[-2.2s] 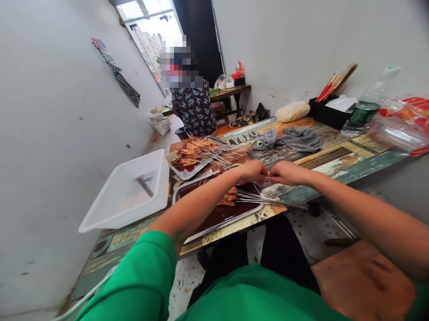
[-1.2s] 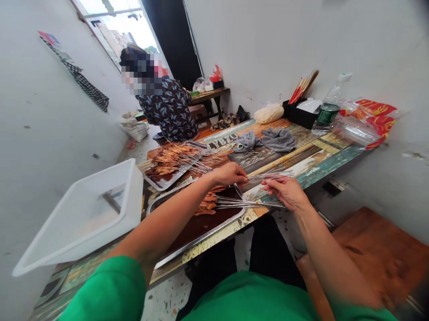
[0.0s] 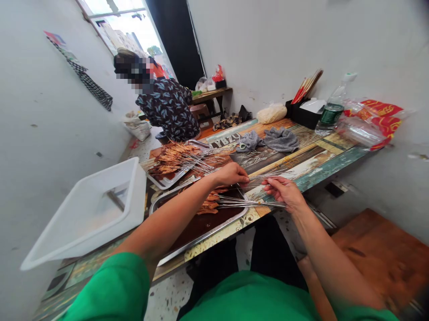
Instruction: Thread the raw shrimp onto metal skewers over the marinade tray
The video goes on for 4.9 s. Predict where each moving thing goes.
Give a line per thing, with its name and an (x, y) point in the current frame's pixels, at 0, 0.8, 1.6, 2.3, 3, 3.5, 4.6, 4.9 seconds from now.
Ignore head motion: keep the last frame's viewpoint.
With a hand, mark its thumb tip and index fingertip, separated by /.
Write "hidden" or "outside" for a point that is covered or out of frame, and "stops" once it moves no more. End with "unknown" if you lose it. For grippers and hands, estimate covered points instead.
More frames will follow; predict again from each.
bunch of metal shrimp skewers: (259, 178) (259, 178) (259, 179) (259, 179) (258, 180) (259, 180) (277, 182) (277, 182)
left hand: (250, 181)/(247, 185) (250, 181)/(248, 185) (249, 181)/(248, 183) (249, 181)/(248, 181) (250, 182)/(248, 182) (250, 181)/(249, 181) (267, 184)/(267, 189) (267, 183)/(267, 188)
right hand: (267, 180)/(266, 181) (268, 181)/(269, 180) (268, 179)/(270, 179) (268, 179)/(268, 180) (266, 180)/(266, 177) (266, 180)/(266, 179) (295, 170)/(291, 171) (290, 167)/(290, 169)

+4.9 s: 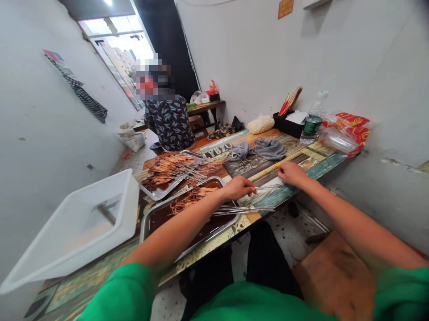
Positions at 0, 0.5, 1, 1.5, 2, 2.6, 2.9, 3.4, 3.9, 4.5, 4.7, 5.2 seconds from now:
bunch of metal shrimp skewers: (265, 188) (262, 184) (256, 182) (254, 181) (253, 181) (252, 180) (253, 181) (257, 183) (254, 182) (249, 170) stops
left hand: (256, 190)/(256, 195) (255, 187)/(256, 191) (253, 185)/(252, 189) (251, 184)/(249, 189) (250, 183)/(253, 184) (248, 180)/(248, 185) (249, 182)/(249, 186) (248, 186)/(252, 185) (248, 187)/(252, 189) (246, 172)/(246, 176) stops
right hand: (277, 174)/(278, 176) (269, 187)/(271, 189) (252, 189)/(250, 189) (253, 187)/(253, 187) (251, 186)/(249, 185) (258, 189)/(253, 188) (253, 188)/(249, 187) (264, 191)/(270, 173) (248, 192)/(250, 187) (274, 178)/(277, 185) (281, 170)/(271, 170) (257, 190)/(256, 195)

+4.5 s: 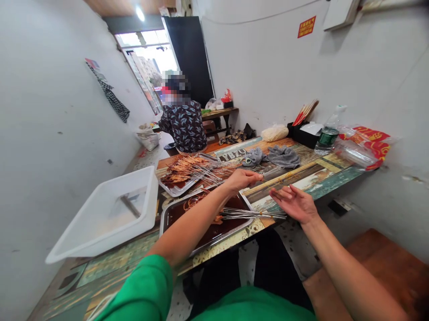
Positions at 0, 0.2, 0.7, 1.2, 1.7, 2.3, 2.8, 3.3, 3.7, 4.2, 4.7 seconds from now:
bunch of metal shrimp skewers: (267, 176) (265, 176) (266, 179) (266, 183) (266, 188) (254, 178) (259, 179) (265, 189) (261, 186) (264, 197) (262, 204)
left hand: (264, 177)/(263, 181) (262, 176)/(261, 178) (261, 179)/(261, 179) (261, 187)/(262, 185) (259, 191)/(261, 189) (254, 176)/(255, 174) (255, 178)/(255, 179) (261, 195)/(260, 196) (262, 187)/(263, 184) (262, 196)/(262, 198) (258, 208)/(263, 205)
right hand: (291, 185)/(293, 193) (298, 178)/(288, 178) (277, 194)/(274, 200) (278, 176)/(275, 181) (272, 180)/(275, 184) (255, 196)/(249, 197) (265, 188)/(266, 192) (275, 186)/(278, 188) (260, 201)/(252, 198) (274, 211)/(266, 197) (274, 208)/(268, 205)

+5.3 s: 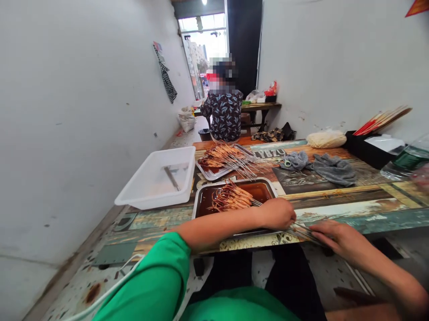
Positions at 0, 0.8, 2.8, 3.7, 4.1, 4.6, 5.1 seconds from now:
right hand: (312, 233)/(307, 234) (239, 175)/(242, 174) (236, 165)/(237, 166) (224, 174)/(223, 179) (230, 181)/(234, 185) (230, 181)/(229, 177) (225, 177)/(224, 176)

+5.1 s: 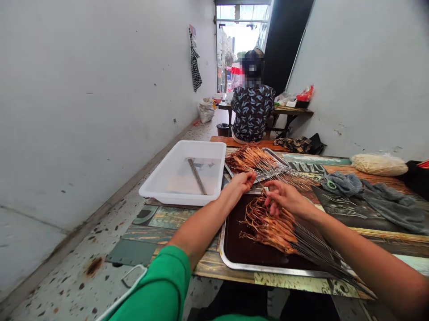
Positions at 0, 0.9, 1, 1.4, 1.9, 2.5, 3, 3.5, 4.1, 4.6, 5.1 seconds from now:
right hand: (267, 191)/(262, 187) (266, 173)/(267, 176) (265, 172)/(268, 175) (262, 173)/(260, 177) (261, 176)/(259, 178) (275, 171)/(277, 172) (274, 166)/(275, 169) unknown

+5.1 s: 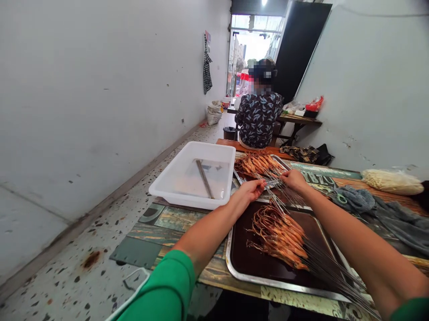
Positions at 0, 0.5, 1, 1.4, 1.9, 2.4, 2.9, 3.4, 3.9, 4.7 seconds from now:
bunch of metal shrimp skewers: (274, 196) (274, 197) (274, 197) (274, 197) (274, 198) (274, 198) (274, 198) (272, 200) (274, 200) (280, 203)
right hand: (280, 177)/(281, 181) (275, 177)/(275, 179) (274, 175)/(274, 179) (271, 182)/(267, 182) (269, 186)/(265, 188) (273, 179)/(273, 181) (268, 185)/(266, 188) (261, 182)/(268, 189) (261, 185)/(272, 192) (274, 198)/(278, 201)

